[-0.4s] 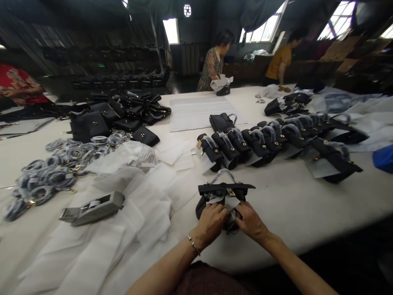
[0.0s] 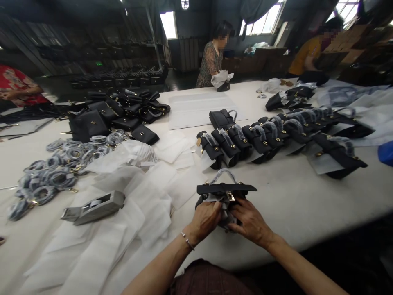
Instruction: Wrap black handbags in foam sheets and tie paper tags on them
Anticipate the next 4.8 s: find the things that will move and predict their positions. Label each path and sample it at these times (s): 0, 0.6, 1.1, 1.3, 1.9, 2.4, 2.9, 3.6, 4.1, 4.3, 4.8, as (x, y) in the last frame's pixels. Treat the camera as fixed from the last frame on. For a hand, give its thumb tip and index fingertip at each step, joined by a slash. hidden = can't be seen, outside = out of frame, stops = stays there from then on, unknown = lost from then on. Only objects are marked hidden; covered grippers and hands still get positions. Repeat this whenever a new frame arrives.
black handbag: (222, 205) (222, 201) (220, 206) (220, 205) (222, 208) (222, 211) (220, 212) (220, 210) (221, 210) (220, 214) (219, 214)
crumpled stuffing paper: (222, 208) (223, 207) (217, 188) (214, 189) hidden hidden hidden hidden hidden hidden hidden
left hand: (220, 213)/(221, 209) (219, 215)/(218, 217) (213, 195)/(212, 192) (212, 194)/(210, 193) (221, 209)/(219, 198) (225, 216)/(220, 199) (219, 212)/(217, 199) (220, 213)/(217, 199) (221, 211)/(221, 202) (222, 213)/(220, 203) (220, 213)/(216, 209)
right hand: (230, 221)/(228, 210) (229, 234)/(223, 208) (218, 191)/(217, 185) (215, 192)/(218, 194) (216, 191)/(219, 197) (225, 192)/(227, 201) (219, 205)/(217, 209) (218, 204)/(220, 212) (217, 182)/(220, 184) (219, 195)/(220, 198) (223, 207)/(220, 205)

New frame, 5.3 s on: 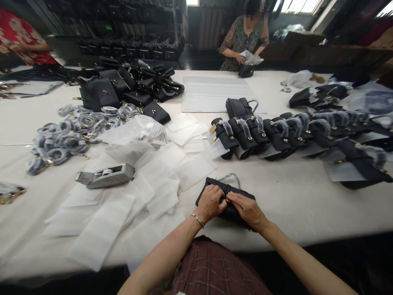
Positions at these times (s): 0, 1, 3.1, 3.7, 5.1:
black handbag: (227, 202) (230, 211) (227, 200) stops
white foam sheet: (196, 170) (196, 170) (239, 207) (234, 202) (229, 200)
right hand: (234, 201)/(226, 197) (234, 195)/(231, 192) (229, 191)/(226, 181) (224, 208)/(220, 195) (231, 198)/(228, 198)

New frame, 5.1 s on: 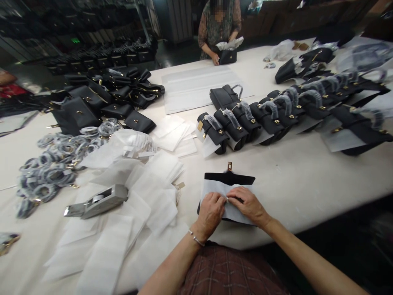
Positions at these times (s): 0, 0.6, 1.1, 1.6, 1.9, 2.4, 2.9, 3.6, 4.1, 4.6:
left hand: (221, 204)/(225, 202) (223, 205)/(228, 201) (223, 205)/(228, 202) (222, 204)/(226, 204) (220, 204)/(226, 203) (227, 209)/(232, 203) (228, 211)/(231, 206) (236, 222)/(232, 206) (233, 229)/(232, 206) (232, 226)/(231, 206)
right hand: (229, 197)/(227, 198) (230, 198)/(228, 199) (231, 198)/(230, 202) (231, 198)/(230, 202) (230, 200)/(230, 201) (230, 201)/(232, 206) (232, 196)/(233, 200) (232, 200)/(233, 202) (229, 169)/(229, 169) (232, 199)/(231, 196)

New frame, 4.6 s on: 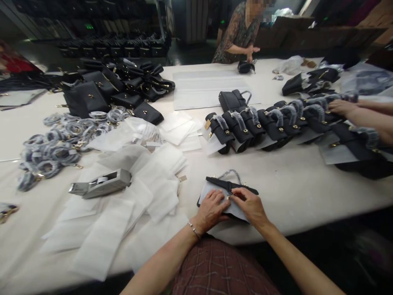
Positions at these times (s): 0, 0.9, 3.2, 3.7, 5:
black handbag: (229, 201) (228, 202) hidden (230, 201) (230, 181)
white foam sheet: (226, 202) (223, 205) hidden (230, 205) (200, 187)
right hand: (233, 195)/(232, 192) (231, 202)/(226, 203) unknown

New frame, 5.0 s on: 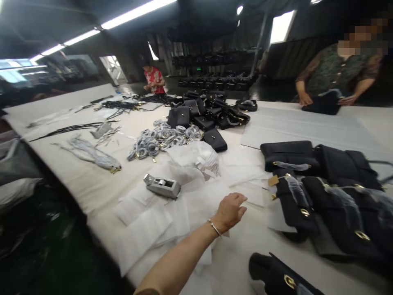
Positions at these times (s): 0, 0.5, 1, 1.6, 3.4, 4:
black handbag: (284, 279) (284, 279) (284, 279) (284, 279) (284, 279) outside
brown paper tag with string: hidden hidden (211, 244) (213, 239) outside outside
small white foam sheet: hidden (174, 219) (194, 220) (183, 215) hidden hidden
left hand: (244, 210)/(247, 200) (171, 213)/(173, 210) (201, 243)/(205, 226) (182, 213)/(181, 209) (257, 266)/(257, 242) outside

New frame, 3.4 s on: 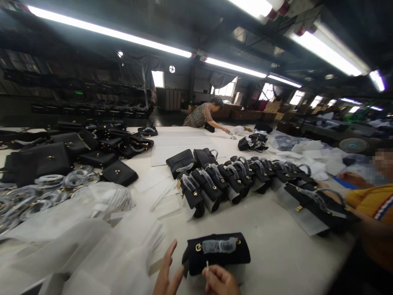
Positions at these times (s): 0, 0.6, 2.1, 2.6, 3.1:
black handbag: (217, 252) (225, 249) (228, 237) (228, 240) (226, 240)
brown paper tag with string: (208, 277) (230, 269) (219, 256) (218, 260) (212, 260)
left hand: (184, 262)/(181, 241) (210, 291)/(211, 272) (211, 232)/(210, 239) (211, 259)/(203, 261) (215, 276)/(211, 264)
right hand: (205, 266)/(202, 272) (226, 257)/(227, 259) unknown

